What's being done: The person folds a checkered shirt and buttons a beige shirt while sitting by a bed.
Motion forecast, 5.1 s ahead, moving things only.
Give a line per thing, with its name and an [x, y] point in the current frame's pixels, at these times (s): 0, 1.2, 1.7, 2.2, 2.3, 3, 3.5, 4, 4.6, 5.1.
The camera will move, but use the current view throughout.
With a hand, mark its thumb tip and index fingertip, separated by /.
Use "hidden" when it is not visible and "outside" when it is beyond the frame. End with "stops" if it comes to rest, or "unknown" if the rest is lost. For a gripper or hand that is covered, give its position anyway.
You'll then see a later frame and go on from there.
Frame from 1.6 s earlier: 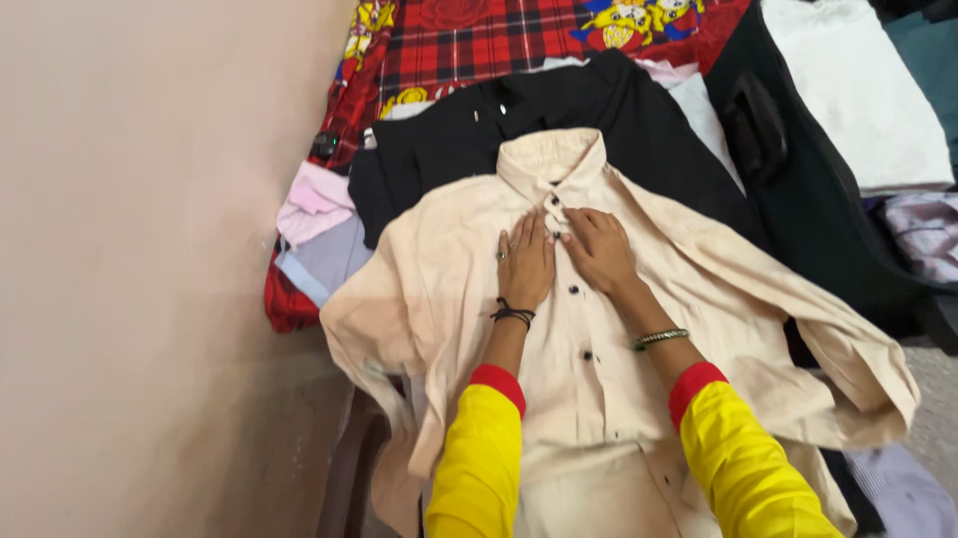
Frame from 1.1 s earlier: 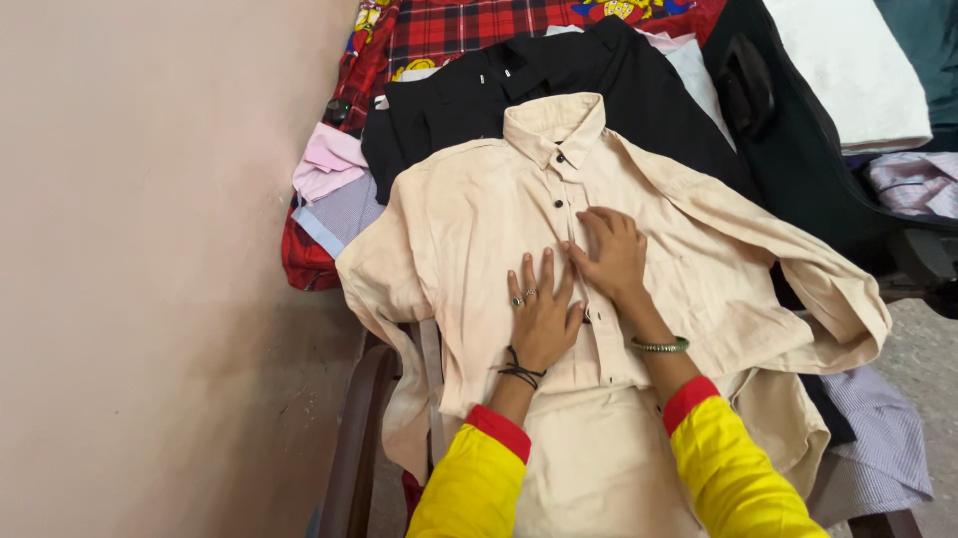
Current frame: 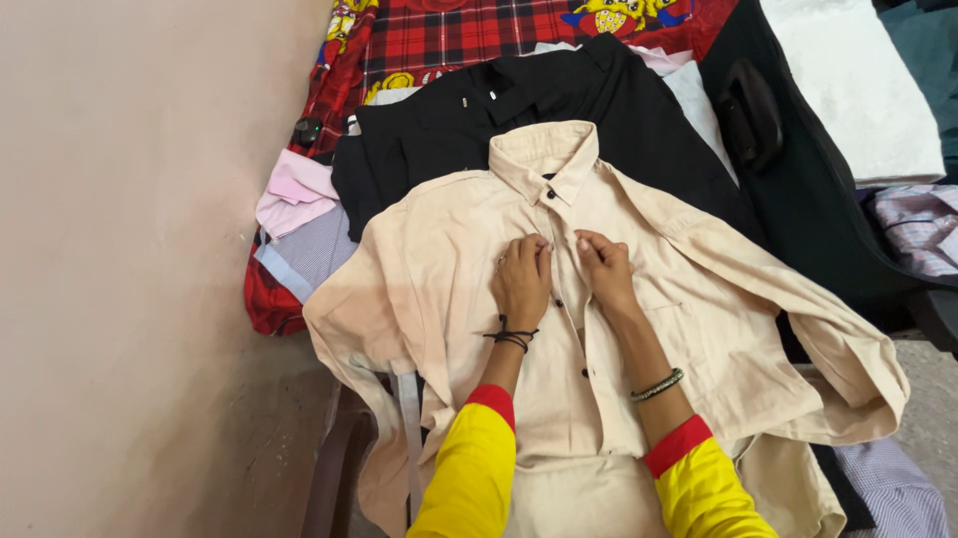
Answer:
left hand: [548, 246]/[543, 244] [544, 244]/[539, 248] [544, 245]/[538, 247] [545, 248]/[539, 245] [544, 251]/[537, 241] [564, 313]/[559, 285] [569, 326]/[569, 308] [558, 324]/[568, 295] stops
right hand: [580, 244]/[574, 239] [551, 257]/[556, 249] [553, 253]/[556, 241] [555, 255]/[559, 245] [556, 255]/[560, 246] [566, 287]/[567, 262] [584, 308]/[589, 293] [584, 316]/[586, 297] [573, 319]/[587, 302] [588, 306]/[591, 302]

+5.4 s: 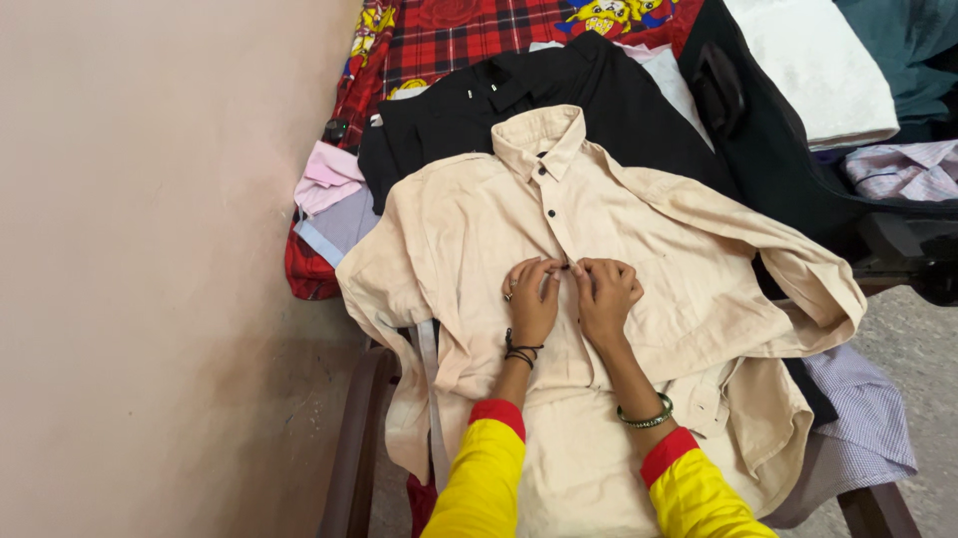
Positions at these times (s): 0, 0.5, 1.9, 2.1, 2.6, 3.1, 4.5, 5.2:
left hand: [558, 275]/[559, 264] [561, 262]/[560, 261] [563, 265]/[557, 266] [560, 265]/[553, 268] [551, 264]/[545, 265] [557, 270]/[551, 268] [593, 383]/[593, 356] [577, 334]/[570, 324]
right hand: [576, 271]/[577, 268] [582, 279]/[578, 267] [567, 279]/[571, 270] [566, 278]/[570, 272] [567, 277]/[569, 266] [567, 273]/[572, 268] [630, 335]/[624, 328] [590, 328]/[592, 329]

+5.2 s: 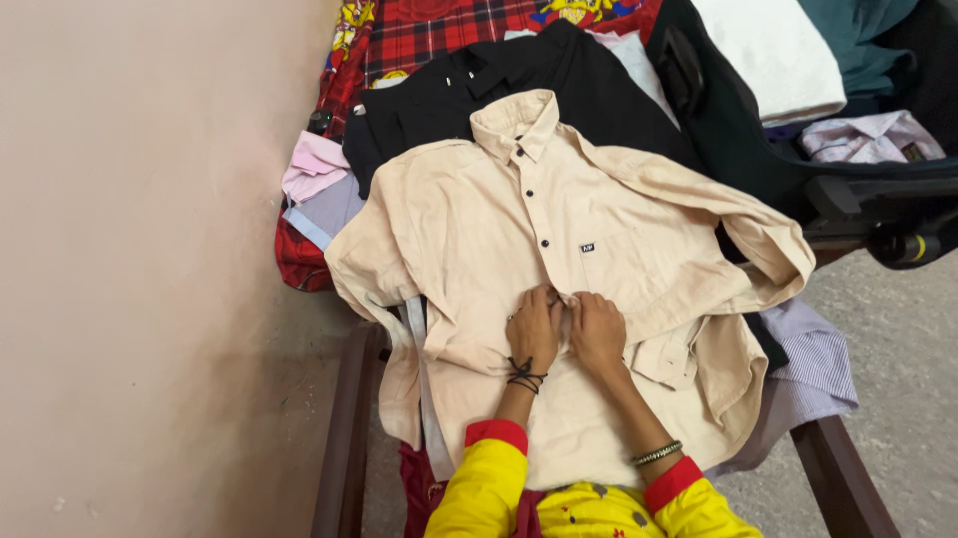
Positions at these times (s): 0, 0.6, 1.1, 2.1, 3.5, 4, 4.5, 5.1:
left hand: [559, 304]/[552, 296] [556, 302]/[553, 298] [555, 300]/[552, 298] [552, 297]/[545, 299] [554, 341]/[558, 319] [562, 345]/[567, 332] [567, 351]/[563, 344] [554, 346]/[542, 304]
right hand: [571, 299]/[574, 301] [571, 303]/[567, 295] [570, 303]/[569, 295] [561, 310]/[564, 304] [573, 348]/[588, 321] [606, 316]/[604, 312] [596, 327]/[606, 316] [652, 283]/[657, 272]

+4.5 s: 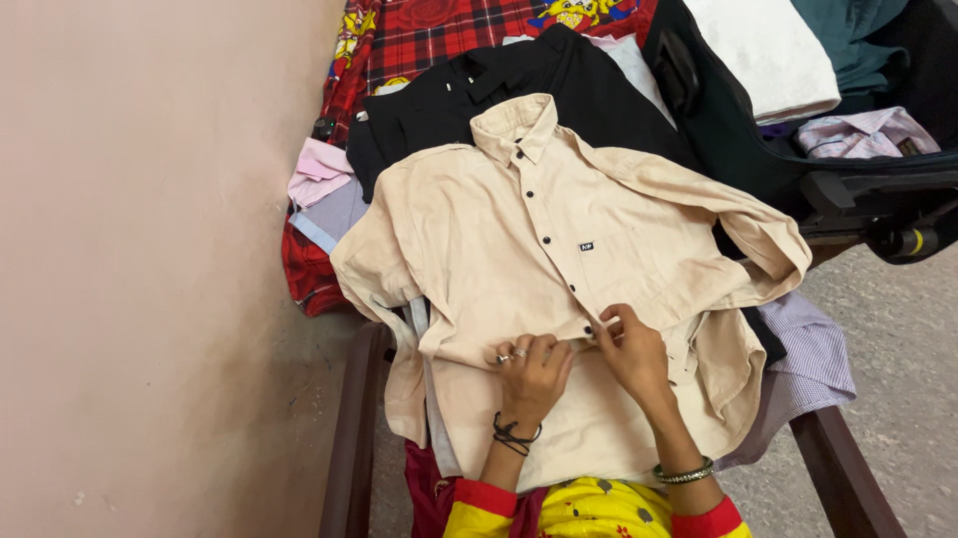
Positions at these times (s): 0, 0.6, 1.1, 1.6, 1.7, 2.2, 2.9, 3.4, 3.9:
beige button-up shirt: [561, 266] [564, 257] [561, 268] [562, 270] [560, 271] [562, 285] stops
left hand: [568, 350]/[564, 342] [555, 345]/[543, 303] [487, 359]/[465, 355] [471, 365]/[447, 368] [467, 362]/[454, 362] [456, 443]/[447, 433] [537, 402]/[523, 390] [589, 347]/[585, 335] [587, 346]/[587, 346]
right hand: [597, 325]/[606, 314] [652, 280]/[656, 269] [607, 361]/[624, 334] [630, 347]/[636, 336] [635, 346]/[637, 336] [670, 431]/[674, 420] [578, 342]/[588, 325] [608, 347]/[607, 347] [598, 345]/[603, 339]

